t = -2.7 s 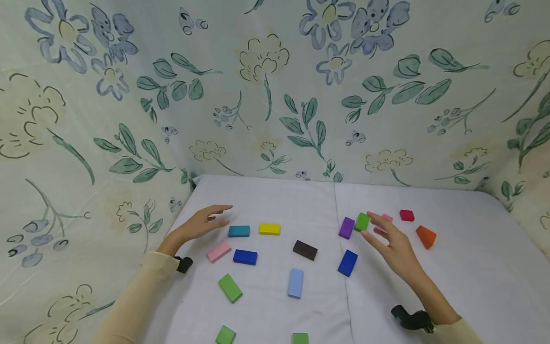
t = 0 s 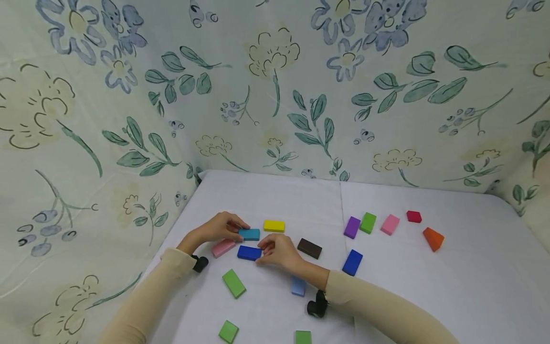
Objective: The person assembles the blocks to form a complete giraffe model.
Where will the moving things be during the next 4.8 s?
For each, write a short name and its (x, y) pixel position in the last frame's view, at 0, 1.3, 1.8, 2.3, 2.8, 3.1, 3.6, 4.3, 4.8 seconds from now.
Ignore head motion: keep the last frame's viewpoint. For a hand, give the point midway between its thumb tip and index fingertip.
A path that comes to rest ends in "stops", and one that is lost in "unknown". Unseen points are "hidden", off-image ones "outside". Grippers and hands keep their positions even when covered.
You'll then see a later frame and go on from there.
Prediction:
teal rectangular block: (249, 234) (256, 245) (258, 250) (259, 252) stops
dark blue rectangular block: (249, 253) (253, 264) stops
left hand: (249, 235) (256, 247) (258, 251) (258, 253) (258, 254) stops
right hand: (261, 256) (266, 269) stops

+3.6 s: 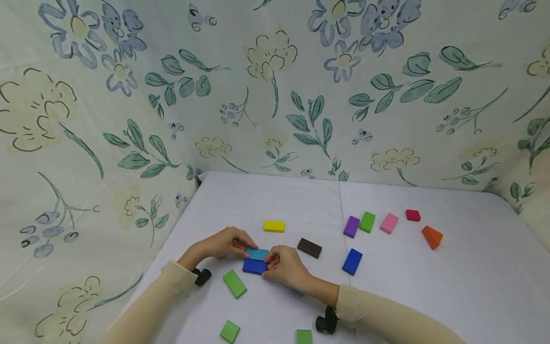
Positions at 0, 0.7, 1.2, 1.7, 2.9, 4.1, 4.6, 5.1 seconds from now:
dark brown rectangular block: (309, 248) (309, 248) (309, 248) hidden (310, 247) (298, 251) (289, 253) (280, 258)
right hand: (267, 271) (269, 271) (269, 269) (289, 246) (317, 249) (306, 254) (296, 256) (288, 260)

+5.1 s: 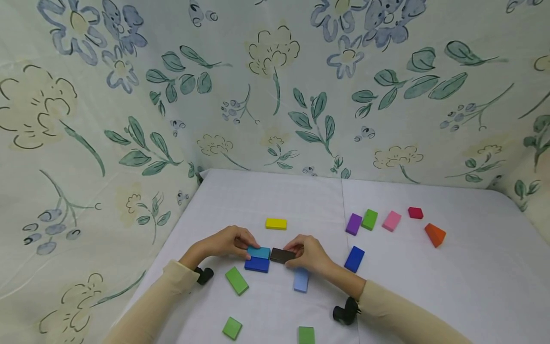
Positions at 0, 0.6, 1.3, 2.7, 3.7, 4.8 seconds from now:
yellow rectangular block: (276, 224) (276, 224) (276, 224) (277, 223) (276, 223) (283, 255)

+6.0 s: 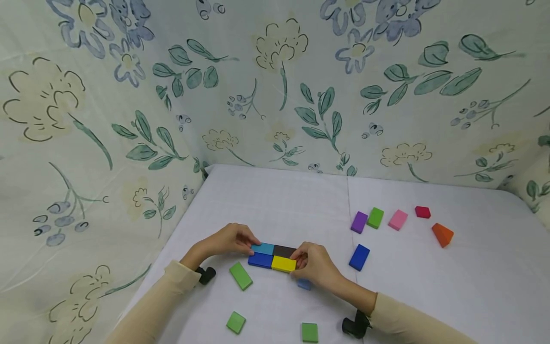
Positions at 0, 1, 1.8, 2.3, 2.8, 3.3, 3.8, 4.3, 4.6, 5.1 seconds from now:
right hand: (295, 269) (296, 268) (292, 257) (293, 258) (293, 258) (293, 257) (306, 256) (314, 274) (314, 278) (312, 279)

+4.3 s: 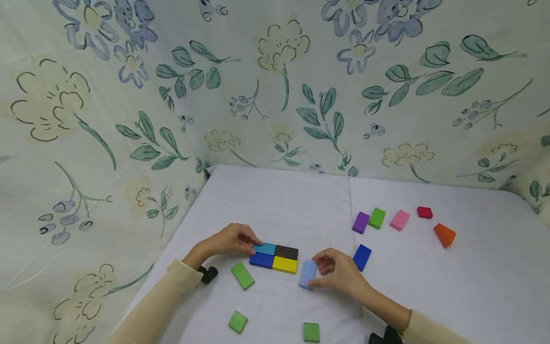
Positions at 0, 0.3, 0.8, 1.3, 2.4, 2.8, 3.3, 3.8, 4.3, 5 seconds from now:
pale blue rectangular block: (308, 274) (308, 275) (307, 274) (302, 279) (290, 288) (288, 287) stops
right hand: (316, 274) (315, 277) (313, 279) (309, 282) (298, 292) (294, 290) (292, 289) (292, 281) (295, 267) (296, 267)

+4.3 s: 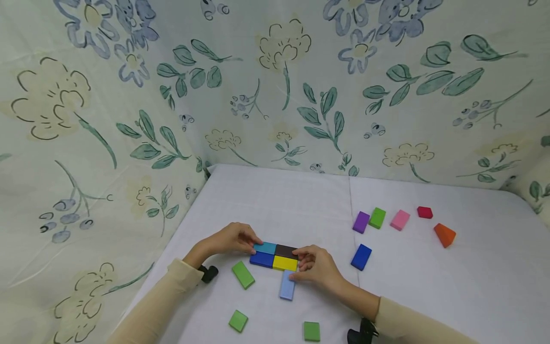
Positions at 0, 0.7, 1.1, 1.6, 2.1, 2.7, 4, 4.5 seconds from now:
left hand: (262, 250) (261, 244) (250, 249) (243, 262) (241, 268) (244, 266) (246, 277) (248, 277)

